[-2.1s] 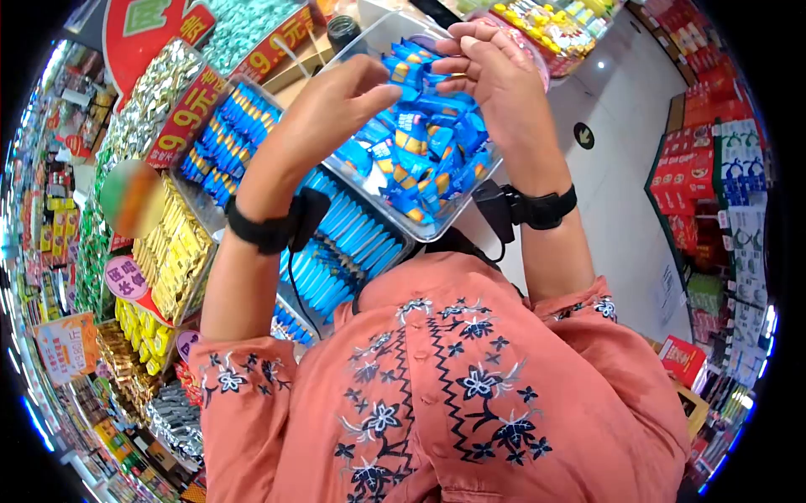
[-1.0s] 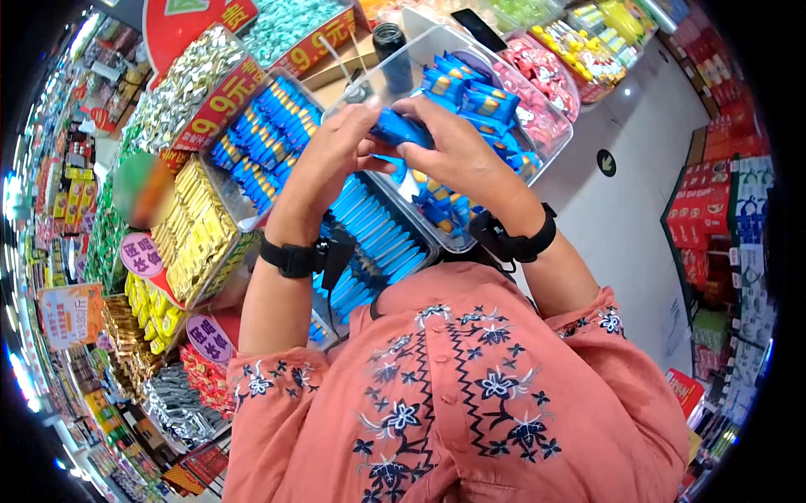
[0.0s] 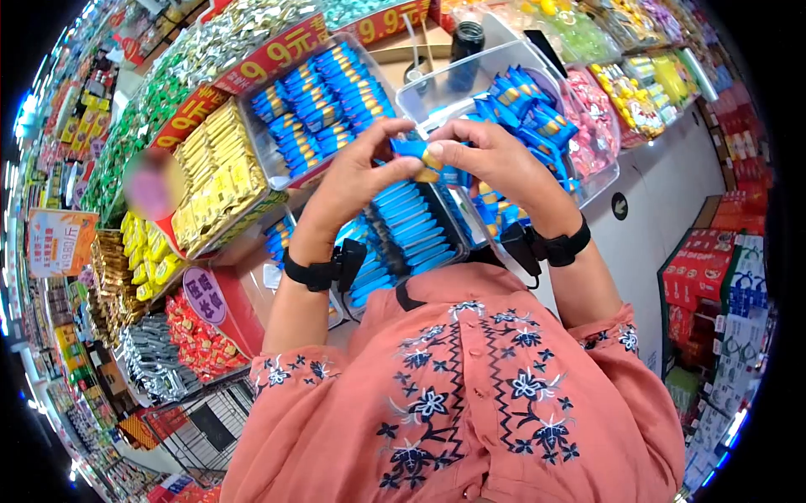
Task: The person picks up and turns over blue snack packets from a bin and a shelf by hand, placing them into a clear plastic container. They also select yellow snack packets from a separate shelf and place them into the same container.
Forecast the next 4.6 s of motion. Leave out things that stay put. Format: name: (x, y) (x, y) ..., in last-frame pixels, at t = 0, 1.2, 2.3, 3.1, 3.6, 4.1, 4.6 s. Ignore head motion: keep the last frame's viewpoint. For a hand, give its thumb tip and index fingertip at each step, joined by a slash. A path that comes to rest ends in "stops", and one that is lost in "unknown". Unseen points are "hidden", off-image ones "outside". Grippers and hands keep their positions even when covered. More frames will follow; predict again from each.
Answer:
blue cracker packet: hidden hidden hidden (557, 171) (466, 162) (393, 146) (369, 178)
left hand: (415, 162)/(412, 133) (322, 122)/(318, 109) (327, 113)/(317, 106) (385, 178)/(384, 174) (439, 176)/(446, 164) (388, 175)/(389, 155) (352, 188)/(347, 162)
right hand: (435, 149)/(431, 154) (428, 146)/(425, 136) (559, 160)/(560, 145) (570, 164)/(571, 162) (505, 136)/(496, 145) (405, 184)/(404, 166) (394, 186)/(390, 162)

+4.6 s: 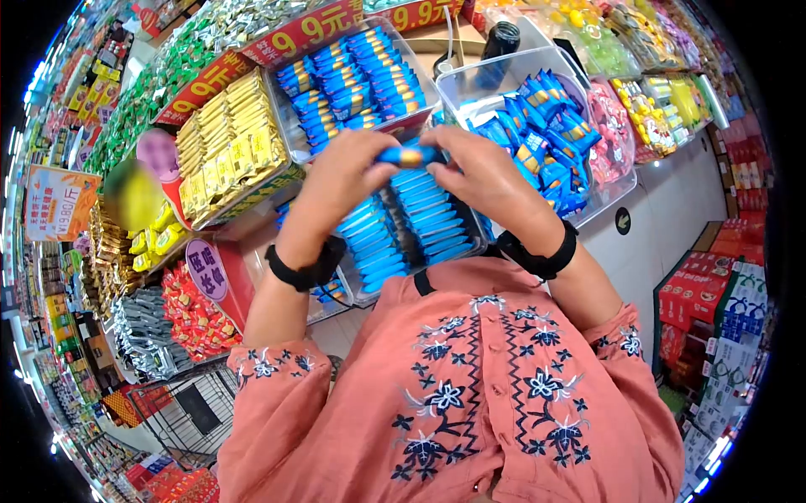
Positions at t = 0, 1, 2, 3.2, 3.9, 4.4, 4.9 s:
blue cracker packet: (409, 156) (358, 106) hidden hidden hidden hidden hidden
blue cracker packet: hidden hidden (534, 149) (505, 122) (427, 130) (425, 120) (415, 131)
left hand: (388, 165)/(386, 138) (353, 113)/(350, 98) (399, 121)/(391, 115) (445, 126)/(451, 127) (408, 144)/(412, 143) (418, 143)/(427, 136) (403, 143)/(422, 105)
right hand: (436, 165)/(434, 141) (445, 142)/(446, 121) (541, 128)/(546, 119) (537, 97)/(529, 100) (470, 94)/(446, 101) (443, 121)/(431, 114) (422, 143)/(421, 124)

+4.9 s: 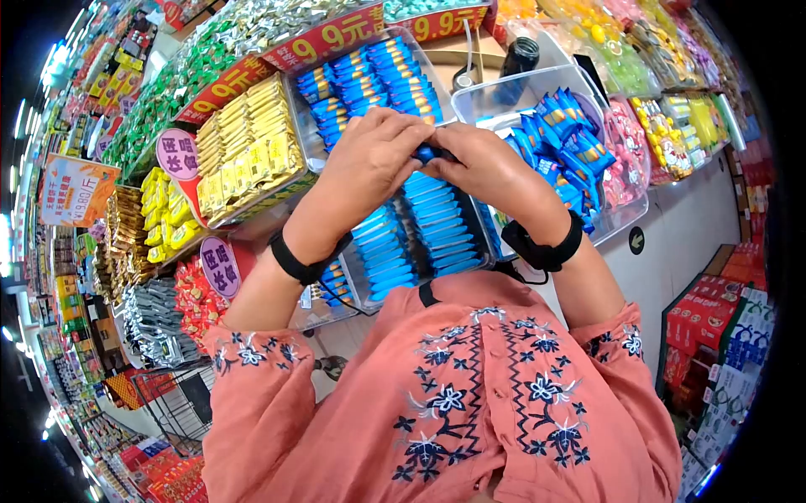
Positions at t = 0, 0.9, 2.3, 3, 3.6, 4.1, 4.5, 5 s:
blue cracker packet: (426, 152) (316, 81) (323, 79) hidden hidden hidden hidden hidden
blue cracker packet: hidden hidden hidden hidden hidden (527, 178) (505, 146) (467, 148)
left hand: (414, 164)/(433, 128) (310, 91)/(304, 80) (315, 91)/(315, 80) (309, 56)/(308, 56) (435, 167)/(437, 165) (441, 174)/(444, 174) (454, 144)/(468, 146) (417, 146)/(434, 148)
right hand: (433, 164)/(433, 145) (436, 142)/(437, 127) (440, 149)/(442, 132) (546, 130)/(541, 125) (531, 186)/(531, 182) (547, 172)/(548, 172) (547, 133)/(545, 133) (503, 128)/(501, 128)

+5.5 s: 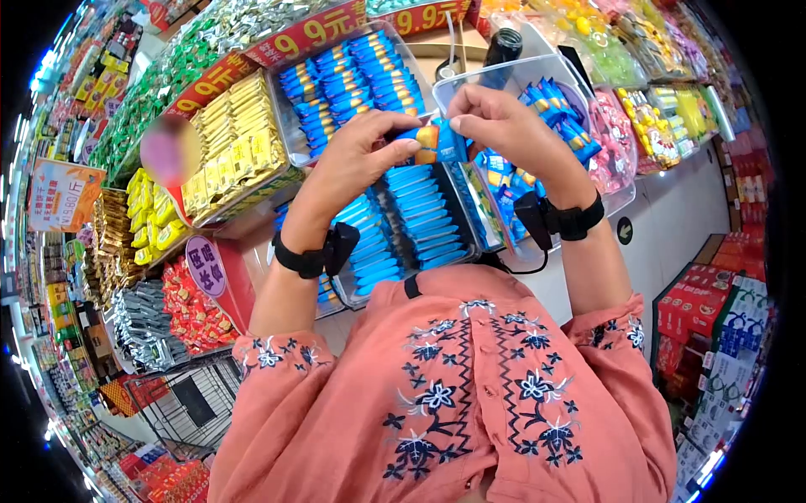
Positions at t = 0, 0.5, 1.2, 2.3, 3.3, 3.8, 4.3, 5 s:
blue cracker packet: (429, 142) (312, 84) (310, 80) hidden hidden hidden hidden hidden
blue cracker packet: hidden hidden hidden (480, 146) (498, 130) (508, 122) (468, 135) (433, 153)
left hand: (415, 143)/(418, 124) (320, 88)/(312, 82) (305, 89)/(304, 81) (329, 77)/(322, 64) (423, 177)/(422, 170) (418, 166)/(420, 161) (420, 148)/(434, 145) (390, 165)/(399, 151)
right hand: (456, 123)/(453, 125) (452, 104)/(445, 104) (448, 111)/(441, 110) (522, 132)/(515, 128) (465, 147)/(474, 142) (503, 101)/(501, 100) (499, 120)/(485, 108) (465, 149)/(447, 115)

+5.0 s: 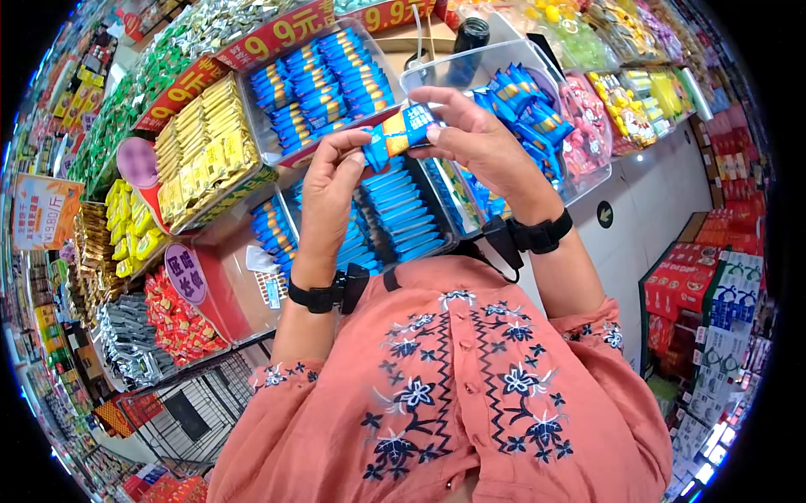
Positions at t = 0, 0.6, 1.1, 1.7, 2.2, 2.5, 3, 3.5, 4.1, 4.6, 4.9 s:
blue cracker packet: (398, 135) (389, 131) (379, 152) (369, 158) (369, 149) (365, 157) (275, 87) (280, 85) (286, 89) hidden hidden
left hand: (357, 152)/(366, 138) (383, 157)/(379, 152) (378, 153)/(376, 107) (363, 151)/(360, 146) (353, 142)/(358, 136) (357, 157)/(364, 150) (277, 90)/(266, 82) (274, 95)/(269, 88) (278, 92)/(279, 91) (290, 104)/(287, 93) (299, 114)/(290, 105)
right hand: (430, 129)/(411, 99) (404, 131)/(395, 120) (393, 144)/(386, 142) (390, 163)/(392, 153) (400, 154)/(397, 157) (400, 150)/(396, 158) (404, 141)/(397, 138) (407, 137)/(399, 135) (408, 137)/(401, 136) (419, 137)/(408, 137) (425, 136)/(415, 136)

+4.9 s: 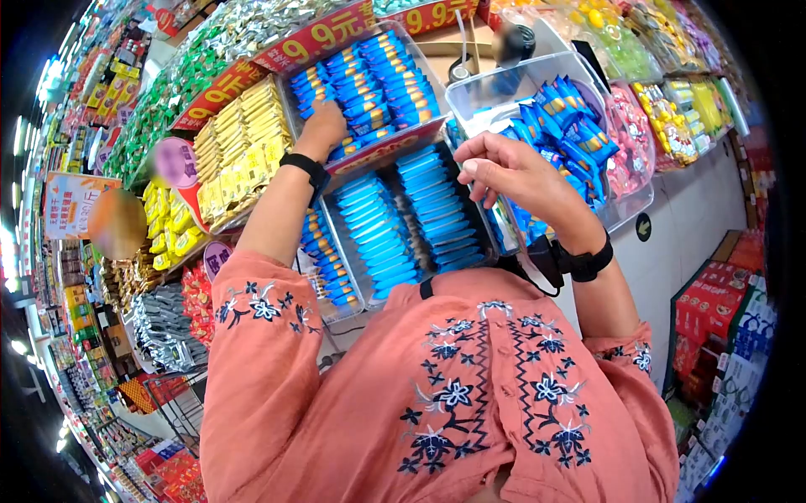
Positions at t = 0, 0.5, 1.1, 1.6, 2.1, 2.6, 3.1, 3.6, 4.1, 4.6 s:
blue cracker packet: hidden hidden hidden hidden hidden (517, 155) (457, 159) (444, 167) (428, 183) (381, 128)
left hand: (341, 120)/(332, 110) (354, 95)/(347, 87) (426, 163)/(428, 154) (445, 185)/(447, 177) (441, 193)/(445, 187) (502, 197)/(485, 140) (455, 182)/(448, 151) (442, 191)/(442, 172) (409, 180)/(396, 147) (377, 143)/(369, 128)
right hand: (471, 164)/(460, 161) (572, 102)/(562, 94) (571, 112)/(567, 110) (516, 218)/(509, 204) (522, 205)/(520, 196) (543, 141)/(535, 135) (495, 141)/(484, 134) (456, 140)/(451, 139) (447, 187)/(445, 172) (464, 146)/(454, 127)

